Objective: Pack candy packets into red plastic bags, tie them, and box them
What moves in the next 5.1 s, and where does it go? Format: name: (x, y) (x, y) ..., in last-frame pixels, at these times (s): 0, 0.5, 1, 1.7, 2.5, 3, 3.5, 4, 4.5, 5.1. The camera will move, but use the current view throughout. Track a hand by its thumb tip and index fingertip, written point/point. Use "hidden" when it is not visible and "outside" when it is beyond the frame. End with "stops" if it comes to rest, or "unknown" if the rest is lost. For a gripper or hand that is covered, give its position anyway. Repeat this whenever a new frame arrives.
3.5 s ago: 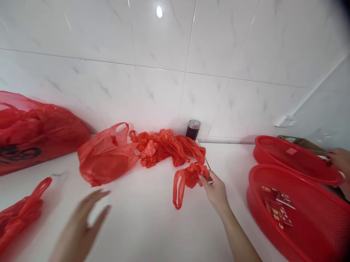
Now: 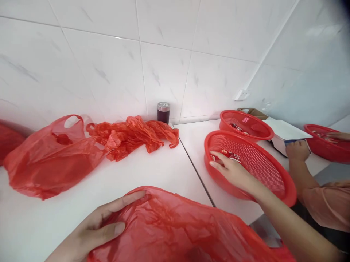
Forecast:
red plastic bag: (180, 231) (179, 225) (178, 220) (177, 213) (167, 207) (162, 203) (157, 209) (138, 203) (135, 205) (127, 208)
red plastic colander basket: (249, 167) (229, 163) (231, 166) stops
handful of red candy packets: (232, 156) (203, 153) (212, 158) (169, 192) (165, 195) (163, 197) (152, 206) (137, 210) hidden hidden
few small red candy packets: hidden (220, 166) (220, 166) (220, 166) (211, 149) (192, 143) (197, 145) hidden hidden hidden
right hand: (215, 162)/(212, 154) (197, 153)/(204, 145) (210, 169)/(210, 162) (169, 208)/(165, 190) (206, 153)/(206, 150) (192, 148)/(191, 148) (182, 149)/(185, 145) (179, 188)/(189, 189) (178, 142)/(175, 133) (100, 172)/(84, 181)

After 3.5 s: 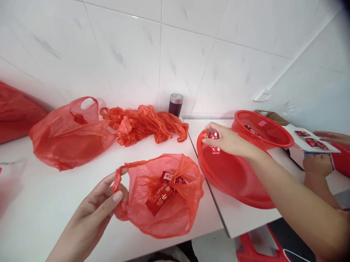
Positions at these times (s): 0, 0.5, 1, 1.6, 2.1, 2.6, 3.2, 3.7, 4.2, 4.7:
red plastic bag: (163, 196) (147, 188) (144, 188) (140, 190) (106, 212) (141, 196) (133, 200) (138, 196) (144, 186) (145, 181)
left hand: (124, 188)/(127, 173) (85, 182)/(89, 162) unknown
right hand: (194, 142)/(198, 138) (187, 180)/(197, 183) (197, 132)/(193, 123) (119, 149)/(103, 156) (118, 223)/(124, 216) (134, 169)/(125, 174) (139, 169)/(135, 174) (163, 163)/(163, 168) (163, 161)/(164, 162) (164, 156)/(166, 159)

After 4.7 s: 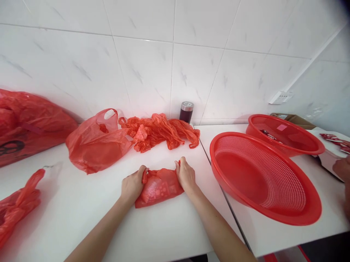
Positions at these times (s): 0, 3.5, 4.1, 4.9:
red plastic bag: hidden (188, 136) (192, 149) (151, 180)
red plastic colander basket: (284, 135) (249, 194) (247, 164) (247, 164)
handful of red candy packets: hidden (228, 181) (243, 167) (243, 167)
left hand: (146, 172)/(146, 173) (186, 142)/(184, 137) (184, 148)/(186, 152) (157, 192)/(162, 189)
right hand: (177, 162)/(179, 165) (329, 155)/(317, 159) (240, 210)/(229, 199) (166, 185)/(167, 169)

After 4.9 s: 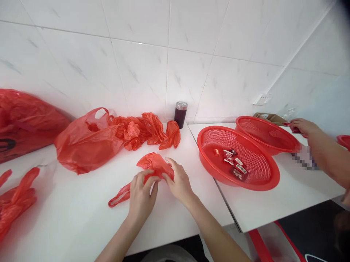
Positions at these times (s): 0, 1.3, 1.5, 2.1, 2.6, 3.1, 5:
red plastic bag: (150, 171) (179, 203) (182, 201) (189, 195) (196, 190) (196, 190) hidden
handful of red candy packets: (231, 159) (233, 158) (233, 158) (214, 151) (221, 142) (195, 179) hidden
left hand: (157, 182)/(160, 179) (142, 191)/(150, 177) unknown
right hand: (165, 174)/(165, 160) (232, 157)/(214, 149) (239, 170)/(231, 144) (209, 155)/(211, 145) (218, 143)/(218, 140) (199, 183)/(185, 176) unknown

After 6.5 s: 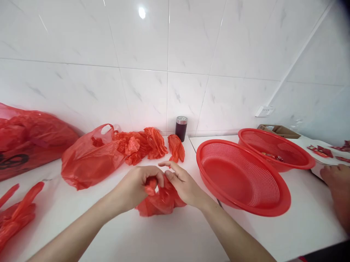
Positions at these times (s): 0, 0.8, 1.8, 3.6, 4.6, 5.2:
red plastic bag: (160, 196) (157, 205) (157, 206) outside hidden hidden
red plastic bag: (176, 148) (176, 148) (176, 148) (176, 148) (184, 181) (170, 186)
left hand: (154, 186)/(162, 191) (128, 200)/(131, 206) (137, 192)/(140, 194) (60, 179)/(59, 170) (170, 195)/(168, 204) (135, 199)/(136, 192)
right hand: (168, 169)/(160, 164) (181, 188)/(183, 195) (180, 197)/(186, 200) (181, 198)/(184, 207) (199, 196)/(197, 184) (204, 180)/(200, 177)

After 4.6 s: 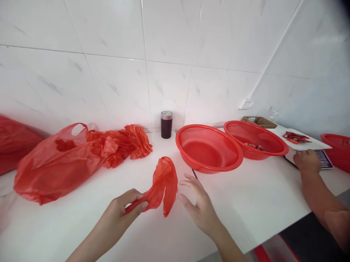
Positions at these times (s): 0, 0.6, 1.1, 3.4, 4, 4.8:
red plastic bag: (163, 184) (151, 189) (154, 183) (149, 211) (165, 218) (146, 213)
handful of red candy packets: (253, 146) (253, 146) (253, 146) (198, 169) (211, 142) (148, 218)
left hand: (149, 201)/(147, 210) (103, 212)/(108, 203) (117, 186)/(125, 181) (119, 197)/(126, 180) (131, 203)/(136, 178) (105, 223)/(105, 216)
right hand: (181, 197)/(179, 184) (188, 178)/(184, 176) (198, 185)/(195, 186) (203, 180)/(195, 173) (198, 145)/(200, 139) (194, 220)/(185, 207)

